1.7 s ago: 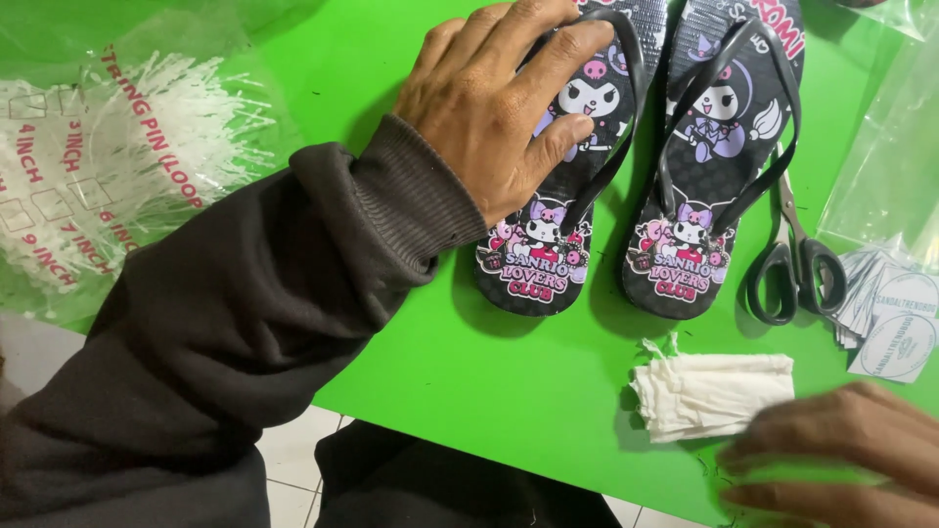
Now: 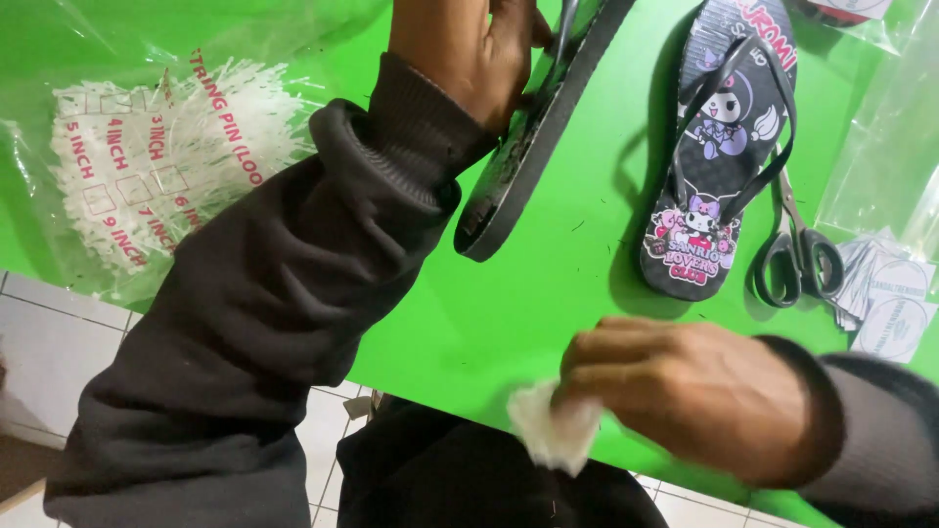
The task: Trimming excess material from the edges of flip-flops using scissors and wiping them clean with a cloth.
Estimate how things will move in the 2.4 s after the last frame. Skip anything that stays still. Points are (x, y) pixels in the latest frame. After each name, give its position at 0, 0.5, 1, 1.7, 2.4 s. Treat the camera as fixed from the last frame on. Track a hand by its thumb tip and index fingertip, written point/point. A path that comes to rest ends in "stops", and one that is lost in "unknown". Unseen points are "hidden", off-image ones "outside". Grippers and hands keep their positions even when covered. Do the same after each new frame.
black cartoon-print flip-flop: (546, 103) (532, 81) (556, 113) (526, 89) (526, 89)
black cartoon-print flip-flop: (719, 144) (719, 144) (719, 144) (697, 157) (713, 123)
white cloth: (555, 425) (544, 232) (632, 511) (719, 458) (687, 276)
left hand: outside/(488, 25) outside (550, 52)/(533, 20) (674, 97)/(642, 106) (679, 44)/(649, 72)
right hand: (624, 383)/(559, 424) (573, 237)/(550, 210) outside/(632, 509) (749, 477)/(711, 452) (710, 279)/(683, 262)

